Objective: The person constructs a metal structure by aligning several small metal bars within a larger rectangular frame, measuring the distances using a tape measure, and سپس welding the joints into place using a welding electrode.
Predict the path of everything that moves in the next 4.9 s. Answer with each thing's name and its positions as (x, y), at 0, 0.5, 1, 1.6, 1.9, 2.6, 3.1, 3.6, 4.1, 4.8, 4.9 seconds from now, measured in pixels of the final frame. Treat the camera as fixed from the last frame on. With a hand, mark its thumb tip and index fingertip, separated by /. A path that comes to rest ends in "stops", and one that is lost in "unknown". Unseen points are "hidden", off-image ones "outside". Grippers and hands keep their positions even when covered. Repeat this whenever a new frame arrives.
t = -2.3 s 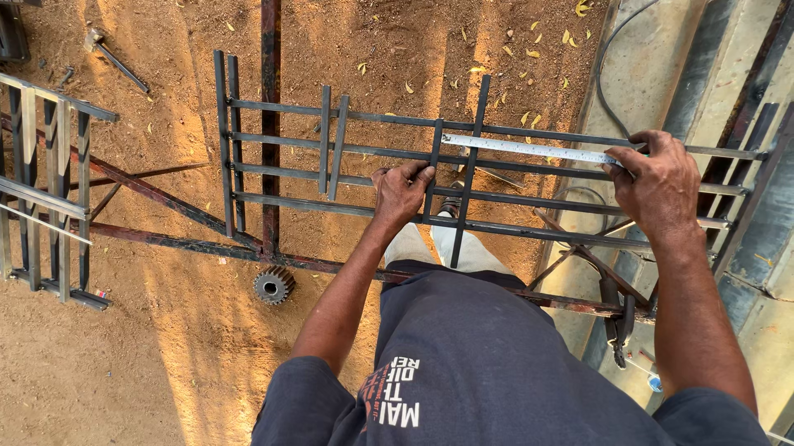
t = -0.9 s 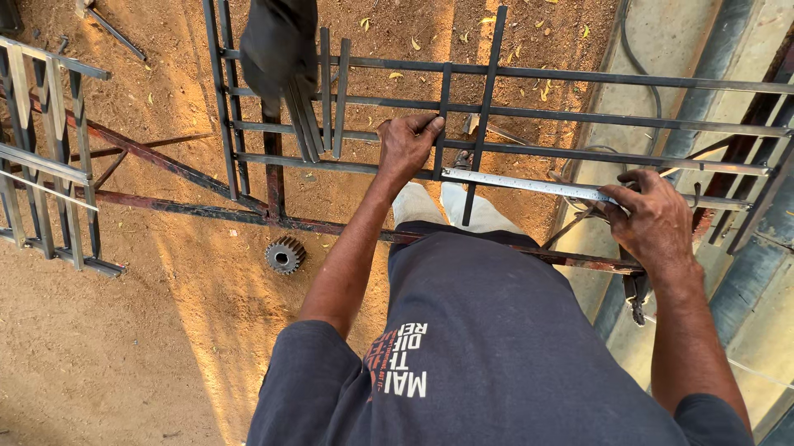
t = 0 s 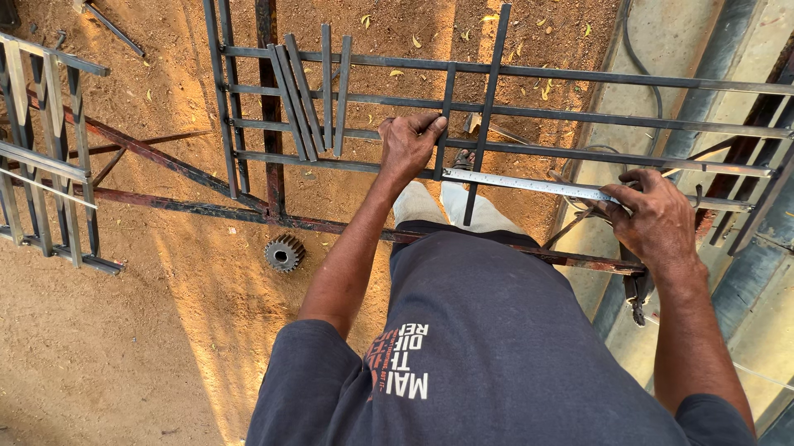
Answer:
white tape measure: (546, 187) (545, 187) (547, 187) (573, 107) (573, 105) (564, 154) (546, 183) (547, 182) (545, 183) (570, 147) (573, 124)
right hand: (599, 209)/(604, 193) (602, 208)/(604, 192) (606, 208)/(608, 191) (641, 127)/(644, 116) (640, 121)/(644, 110) (635, 165)/(638, 156) (607, 199)/(609, 183) (608, 197)/(609, 182) (607, 202)/(606, 187) (632, 170)/(636, 160) (636, 149)/(639, 139)

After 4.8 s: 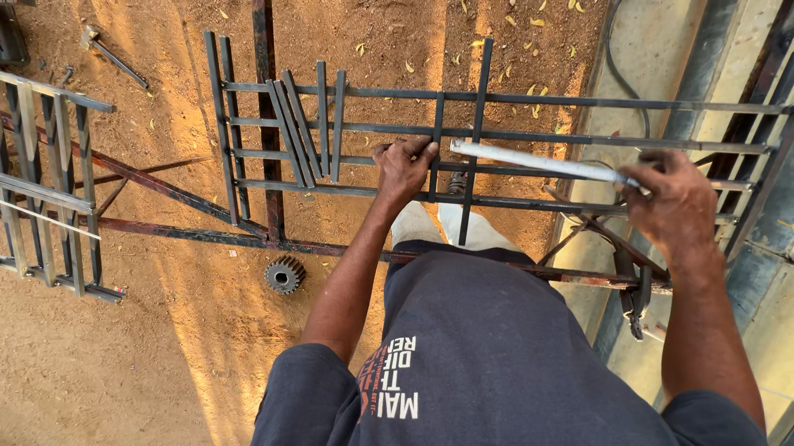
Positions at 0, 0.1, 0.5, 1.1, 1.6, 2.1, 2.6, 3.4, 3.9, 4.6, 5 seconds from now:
white tape measure: (558, 166) (560, 144) (557, 116) (557, 116) (789, 178) outside (780, 156) outside stops
short square metal bar: (435, 147) (435, 147) (435, 150) (433, 153) (427, 152) (421, 150) (421, 150) (433, 133) (443, 127) (438, 125) (436, 127)
black electrode holder with welding rod: (633, 301) (633, 301) (633, 301) (633, 301) (633, 301) (633, 301) (633, 301) (633, 301) (646, 295) (582, 311) (530, 295)
left hand: (436, 146)/(431, 140) (435, 146)/(431, 140) (436, 149)/(433, 144) (433, 151)/(429, 147) (425, 149)/(417, 140) (420, 149)/(412, 139) (422, 148)/(415, 139) (433, 134)/(430, 128) (443, 126)/(441, 123) (437, 125)/(433, 117) (436, 125)/(431, 117)
right hand: (618, 187)/(621, 178) (621, 167)/(623, 158) (621, 130)/(626, 120) (619, 132)/(620, 122) (773, 164)/(789, 153) (788, 154)/outside (769, 142)/(791, 140) (617, 270)/(599, 268) (676, 268)/(671, 263) (532, 299)/(601, 276) (478, 285)/(560, 247)

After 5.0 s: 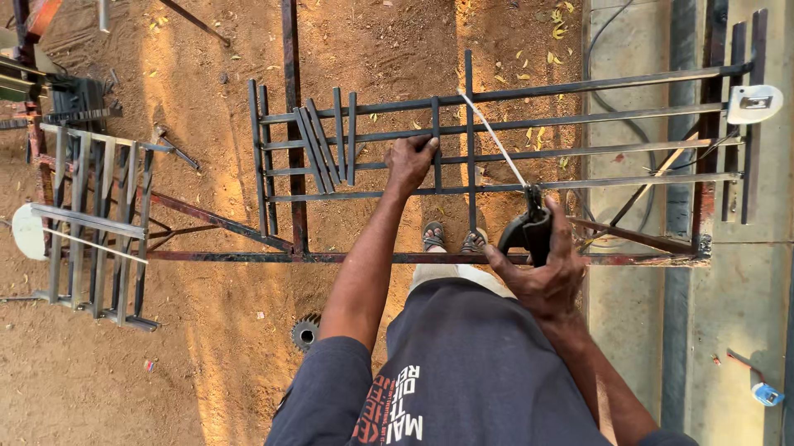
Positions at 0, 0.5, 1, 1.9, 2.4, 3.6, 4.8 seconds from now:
right hand: (486, 251)/(554, 198) (480, 256)/(543, 201) (483, 258)/(540, 200) (477, 260)/(534, 202) stops

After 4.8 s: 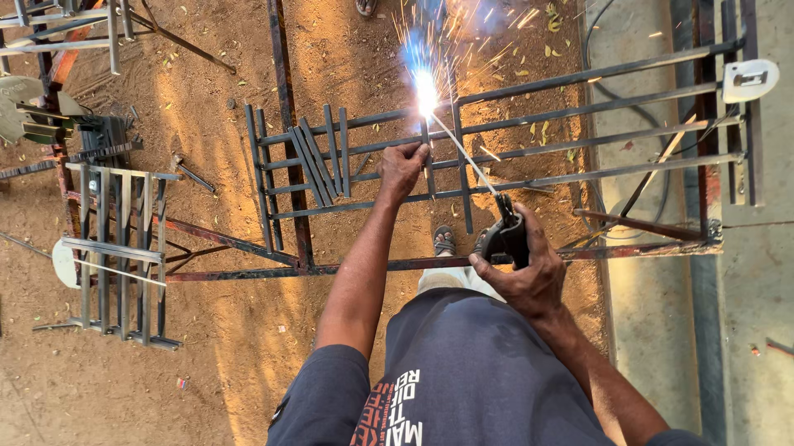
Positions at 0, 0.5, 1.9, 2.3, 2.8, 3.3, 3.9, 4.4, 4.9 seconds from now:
black electrode holder with welding rod: (506, 237) (521, 301) (412, 357) (409, 355) (407, 356) (411, 357) (415, 371) (642, 403) (712, 285)
left hand: (427, 150)/(425, 147) (432, 142)/(429, 141) (453, 138)/(439, 131) (450, 132)/(440, 127) (441, 117)/(440, 115) (455, 126)/(441, 120) (445, 119)/(439, 131) (445, 140)/(436, 130) (429, 148)/(417, 146)
right hand: (474, 259)/(521, 203) (481, 306)/(540, 277) (399, 365)/(429, 339) (399, 365)/(428, 338) (399, 365)/(426, 339) (399, 365)/(429, 338) (400, 372)/(432, 348) (610, 371)/(669, 401) (694, 258)/(756, 291)

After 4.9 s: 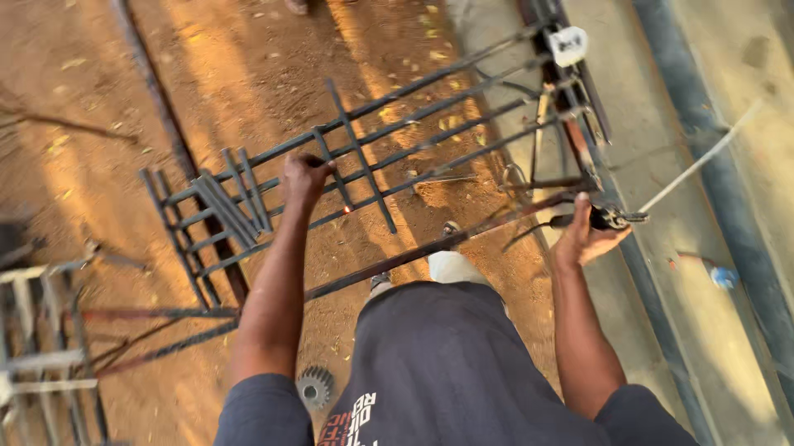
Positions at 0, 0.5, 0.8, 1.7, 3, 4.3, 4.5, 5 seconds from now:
white tape measure: (568, 46) (568, 46) (568, 46) (568, 46) (541, 54) (434, 120) (477, 111) (425, 116)
short square metal bar: (256, 190) (256, 190) (244, 171) (377, 146) stops
black electrode holder with welding rod: (602, 218) (576, 212) (580, 208) (555, 204) stops
left hand: (337, 165)/(326, 166) (329, 167)/(322, 172) (265, 181)/(252, 183) (386, 149)/(384, 159) (391, 154)/(387, 156) (396, 154)/(390, 157) stops
right hand: (584, 200)/(636, 213) (561, 186)/(598, 190) (562, 189)/(591, 201) (562, 91)/(573, 66) (528, 71)/(545, 43) (480, 142)/(454, 157) (489, 123)/(472, 122) (469, 105)/(468, 98)

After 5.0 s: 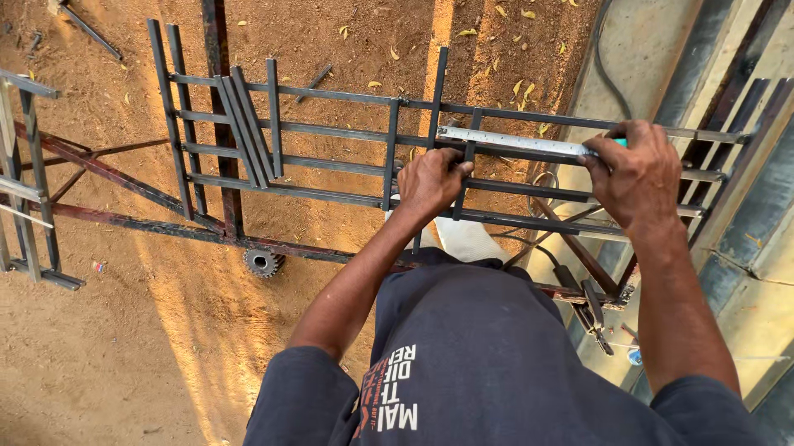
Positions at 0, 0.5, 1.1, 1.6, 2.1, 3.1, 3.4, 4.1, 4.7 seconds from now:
white tape measure: (533, 145) (535, 144) (535, 144) (536, 218) (515, 218) (562, 191) (539, 143) (534, 133) (746, 183)
right hand: (586, 160)/(592, 152) (585, 159)/(590, 150) (584, 161)/(590, 154) (589, 234)/(594, 218) (557, 233)/(561, 219) (610, 207)/(615, 199) (589, 160)/(595, 156) (583, 147)/(587, 134) (756, 167)/(774, 155)

